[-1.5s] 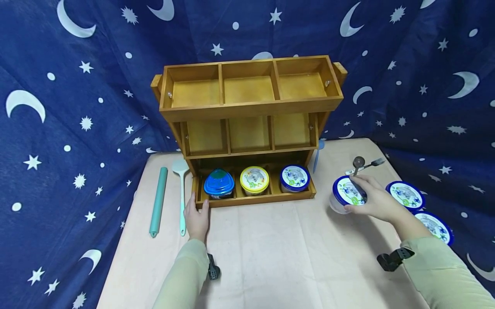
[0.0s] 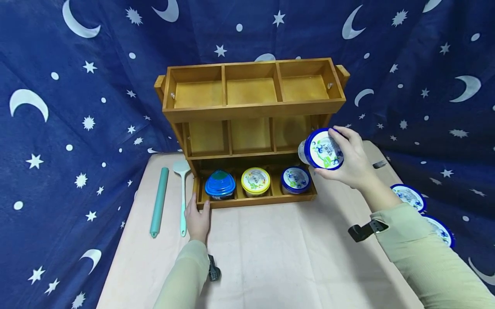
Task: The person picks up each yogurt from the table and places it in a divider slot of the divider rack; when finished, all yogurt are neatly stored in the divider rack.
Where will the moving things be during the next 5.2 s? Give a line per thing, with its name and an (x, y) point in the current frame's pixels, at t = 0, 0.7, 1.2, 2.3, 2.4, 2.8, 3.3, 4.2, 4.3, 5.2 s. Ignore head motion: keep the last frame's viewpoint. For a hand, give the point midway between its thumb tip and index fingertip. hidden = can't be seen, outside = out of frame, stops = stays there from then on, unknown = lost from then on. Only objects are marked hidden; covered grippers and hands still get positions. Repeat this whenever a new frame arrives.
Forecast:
clear yogurt tub with blue floral lid: (322, 150) (301, 142) (296, 138) (300, 137) (301, 137) stops
right hand: (327, 150) (308, 143) (301, 139) (306, 142) (308, 144) (317, 146) (341, 150) (390, 171) (394, 174) (403, 201)

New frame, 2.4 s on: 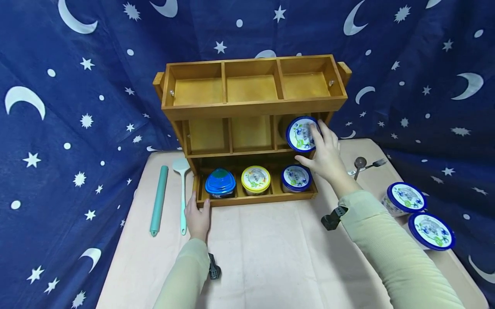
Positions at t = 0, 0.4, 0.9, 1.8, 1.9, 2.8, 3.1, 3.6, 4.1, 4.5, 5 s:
clear yogurt tub with blue floral lid: (404, 198) (404, 198) (404, 198) (404, 198) (404, 198) (405, 198) (406, 199) (404, 197) (401, 197) (398, 196) (382, 195)
right hand: (309, 142) (318, 144) (342, 148) (391, 169) (395, 173) (404, 200) (407, 200) (409, 200) (413, 198) (411, 193) (397, 190)

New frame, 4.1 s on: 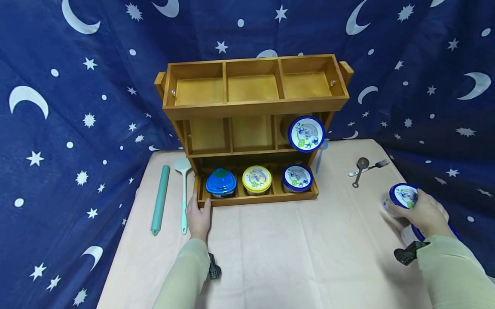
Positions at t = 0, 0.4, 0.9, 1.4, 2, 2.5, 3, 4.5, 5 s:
clear yogurt tub with blue floral lid: (401, 198) (399, 198) (383, 196) (366, 194) (354, 190) (351, 174) (351, 162) (311, 152) (274, 146)
right hand: (415, 199) (414, 195) (400, 191) (379, 189) (366, 185) (362, 169) (361, 161) (314, 153) (279, 148)

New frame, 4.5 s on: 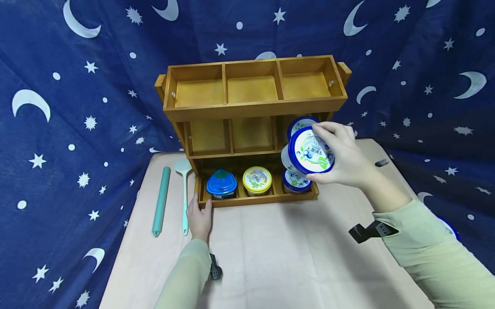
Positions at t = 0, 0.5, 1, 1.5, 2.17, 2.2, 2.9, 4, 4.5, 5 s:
clear yogurt tub with blue floral lid: (309, 151) (273, 146) (264, 147) (257, 142) (254, 140) stops
right hand: (313, 152) (278, 148) (269, 149) (260, 144) (259, 142) (258, 142) (260, 142) (298, 147) (324, 139) (368, 141)

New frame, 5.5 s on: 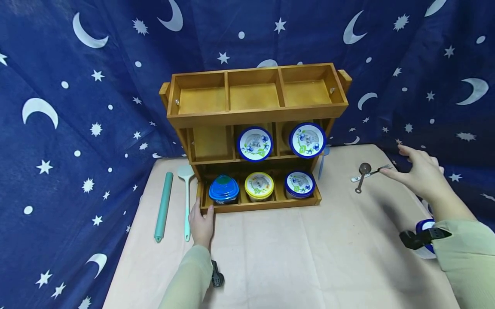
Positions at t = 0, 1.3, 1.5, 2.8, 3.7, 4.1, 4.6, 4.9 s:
clear yogurt tub with blue floral lid: (426, 237) (426, 237) (426, 239) (413, 230) (405, 227) (395, 222) (381, 206) (374, 197)
right hand: (399, 156) (428, 202) (428, 208) (409, 215) (407, 215) (403, 215) (393, 201) (385, 191)

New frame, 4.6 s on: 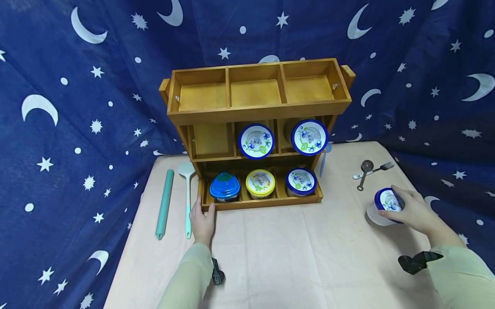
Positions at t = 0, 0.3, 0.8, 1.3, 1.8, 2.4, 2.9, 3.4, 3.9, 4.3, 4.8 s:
clear yogurt tub with blue floral lid: (385, 206) (379, 196) (376, 186) (383, 176) (377, 170) (338, 161) (300, 157) (274, 154) (259, 155) (244, 148) (232, 147)
right hand: (395, 199) (387, 189) (383, 179) (389, 172) (381, 164) (342, 159) (304, 158) (278, 155) (262, 157) (247, 151) (235, 150)

